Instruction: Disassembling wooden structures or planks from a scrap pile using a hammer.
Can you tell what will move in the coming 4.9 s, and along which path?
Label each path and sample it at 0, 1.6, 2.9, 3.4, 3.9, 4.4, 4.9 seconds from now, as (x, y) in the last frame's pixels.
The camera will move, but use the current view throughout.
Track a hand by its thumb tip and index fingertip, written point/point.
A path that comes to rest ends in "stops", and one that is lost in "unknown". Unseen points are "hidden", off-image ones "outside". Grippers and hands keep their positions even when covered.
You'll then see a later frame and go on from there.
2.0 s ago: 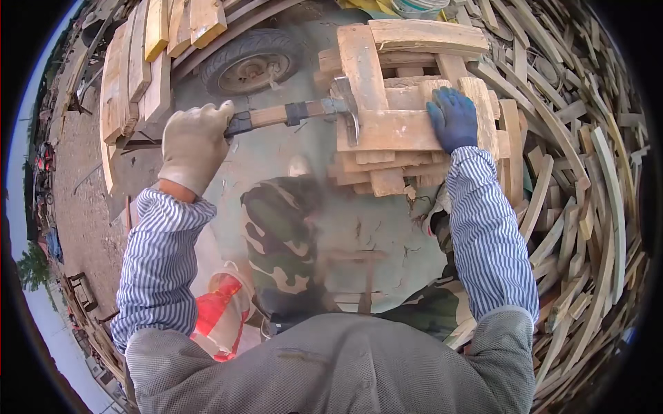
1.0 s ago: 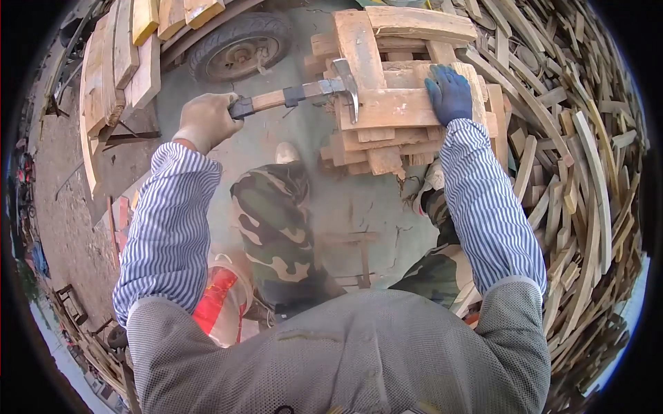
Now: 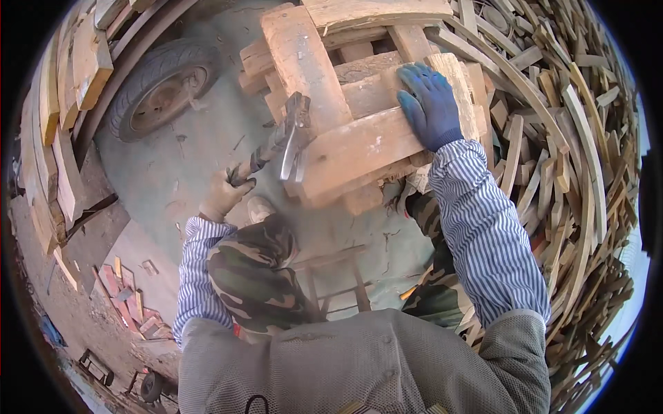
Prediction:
claw hammer with taped handle: (267, 153) (449, 249) (422, 248) (400, 264) (403, 264) (392, 273) (431, 288)
short flat wooden plank: (368, 148) (423, 160) hidden hidden hidden hidden hidden
left hand: (252, 183)/(245, 176) (368, 215)/(373, 181) unknown
right hand: (404, 95)/(407, 72) (458, 224)/(445, 216) (420, 226)/(409, 223) (406, 263)/(396, 265) (433, 257)/(422, 257) (405, 261)/(405, 221) (449, 292)/(440, 274)

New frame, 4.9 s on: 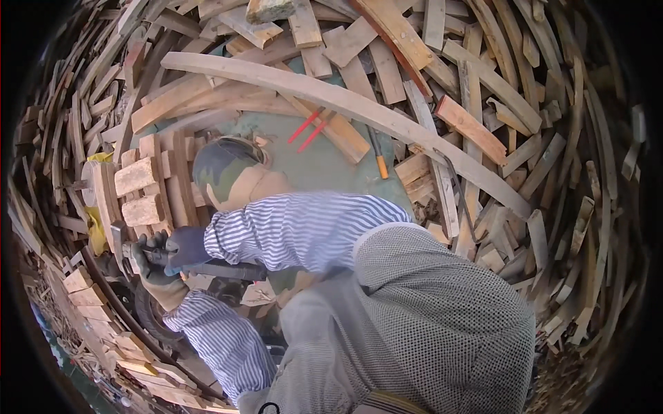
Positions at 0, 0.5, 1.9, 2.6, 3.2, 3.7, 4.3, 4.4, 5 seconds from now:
claw hammer with taped handle: (192, 266) (188, 265) (200, 317) (334, 130) (388, 189) (372, 196) (376, 200) (379, 206) (433, 203)
long grey weathered wooden beam: (371, 112) (371, 112) (371, 112) (371, 112) (371, 112) (316, 96) (316, 69) (341, 80) (287, 128)
left hand: (152, 253)/(142, 237) (147, 255)/(148, 243) (151, 287)/(144, 273) (224, 138)/(231, 127) (283, 80)/(286, 87) (286, 78)/(289, 84) (361, 98)/(358, 59) (350, 90)/(355, 57) (184, 92)/(189, 87)
right hand: (175, 270)/(178, 261) (368, 152)/(364, 150) (423, 185)/(424, 173) (325, 167)/(327, 167) (385, 213)/(390, 213) (365, 199)/(377, 190) (374, 216)/(380, 213) (379, 223)/(384, 224) (441, 241)/(445, 223)

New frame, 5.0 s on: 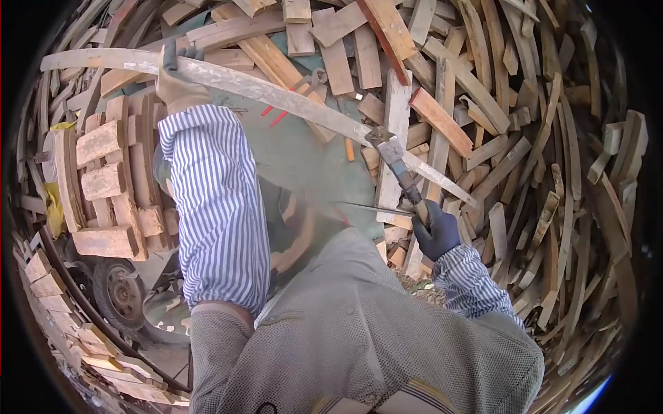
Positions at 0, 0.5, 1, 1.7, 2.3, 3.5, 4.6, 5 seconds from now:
claw hammer with taped handle: (407, 184) (354, 133) (366, 143) (385, 157) (411, 154) (431, 169) (350, 188) (372, 177)
long grey weathered wooden beam: (271, 95) (267, 82) (273, 78) (283, 87) (288, 80) (297, 88) (283, 91) (280, 91)
left hand: (168, 47)/(174, 43) (190, 38)/(189, 48) (206, 23)/(197, 31) (201, 29)/(193, 42) (213, 25)/(200, 42) (216, 27)/(207, 39) (213, 55)/(206, 54) (209, 57)/(209, 56)
right hand: (414, 220)/(418, 204) (426, 169)/(442, 170) (444, 177)/(455, 170) (447, 187)/(452, 184) (464, 187)/(469, 180) (461, 186)/(465, 183) (410, 198)/(412, 182) (415, 192)/(422, 184)

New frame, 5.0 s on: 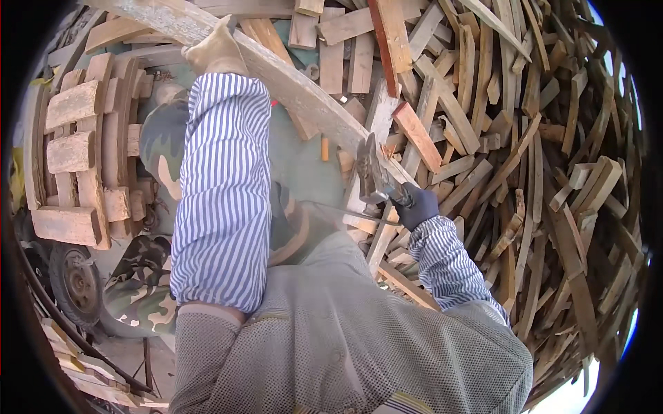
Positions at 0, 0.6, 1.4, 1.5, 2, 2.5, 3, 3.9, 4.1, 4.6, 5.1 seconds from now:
claw hammer with taped handle: (392, 189) (406, 192) (414, 188) (414, 186) (429, 197) (410, 189) (426, 180) (339, 179) (339, 179) (339, 179) hidden
long grey weathered wooden beam: (285, 81) (283, 87) (291, 86) (292, 84) (286, 86) (283, 80) (296, 85) (264, 77) (250, 69) (28, 183) (32, 287)
left hand: (218, 27)/(216, 27) (214, 32)/(216, 20) (240, 12)/(222, 20) (241, 11)/(221, 18) (228, 13)/(208, 22) (226, 15)/(219, 16) (232, 9)/(221, 13) (251, 19)/(224, 9) outside unknown
right hand: (396, 201)/(402, 194) (400, 205)/(404, 199) (397, 208)/(400, 205) (395, 205)/(399, 203) (409, 215)/(413, 214) (382, 213)/(388, 209) (400, 203)/(405, 200) (415, 202)/(390, 195) (420, 198)/(397, 180) (452, 142)/(400, 107) unknown

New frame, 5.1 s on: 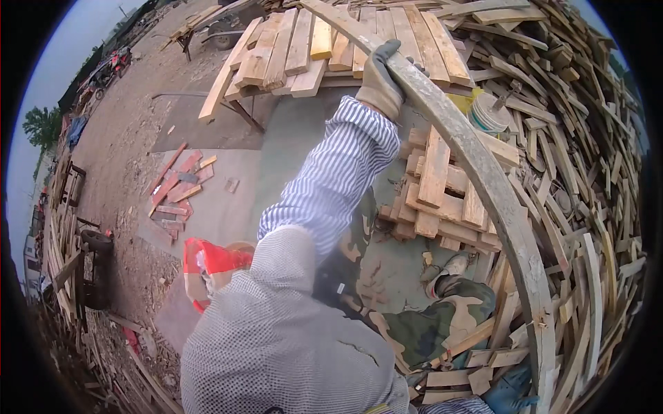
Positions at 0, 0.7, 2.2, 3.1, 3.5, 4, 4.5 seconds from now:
long grey weathered wooden beam: (482, 166) (487, 178) (410, 134) (412, 136) (465, 177) (494, 204) (462, 182)
left hand: (392, 42)/(401, 49) (300, 56)/(307, 59) (332, 71)/(332, 78) (390, 146)/(388, 113) (431, 164)/(446, 147) (426, 153)/(443, 136) (431, 169)/(435, 146)

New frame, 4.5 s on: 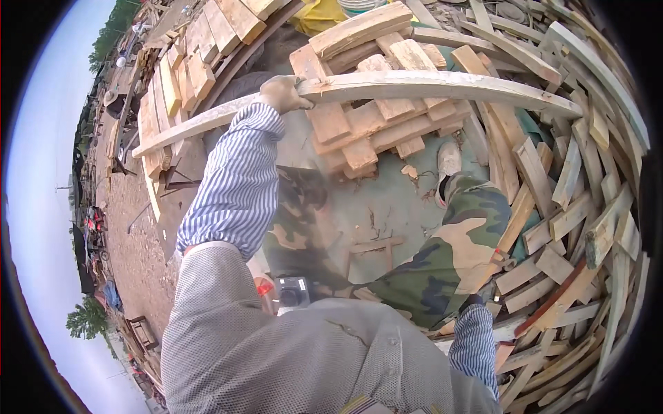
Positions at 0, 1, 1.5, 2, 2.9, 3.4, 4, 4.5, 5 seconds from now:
claw hammer with taped handle: hidden hidden (534, 299) (371, 103) (326, 75) (356, 111) (356, 83) (332, 70) (433, 90)
long grey weathered wooden beam: (357, 85) (328, 89) (326, 88) (297, 97) (275, 99) (278, 98) (275, 101) (274, 102) (282, 105)
left hand: (311, 106)/(301, 82) (326, 80)/(324, 78) (295, 102)/(286, 64) (291, 108)/(288, 91) (288, 100)/(293, 92) (290, 98)/(295, 90) (288, 99)/(293, 92) (287, 98)/(293, 93) (289, 103)/(295, 93)
right hand: (470, 293)/(475, 290) (424, 354)/(430, 352) (478, 346)/(494, 333) (379, 157)/(388, 141) (343, 90)/(358, 92) (368, 145)/(380, 138) (372, 85)/(389, 97) (349, 64)/(361, 79) (472, 115)/(475, 95)

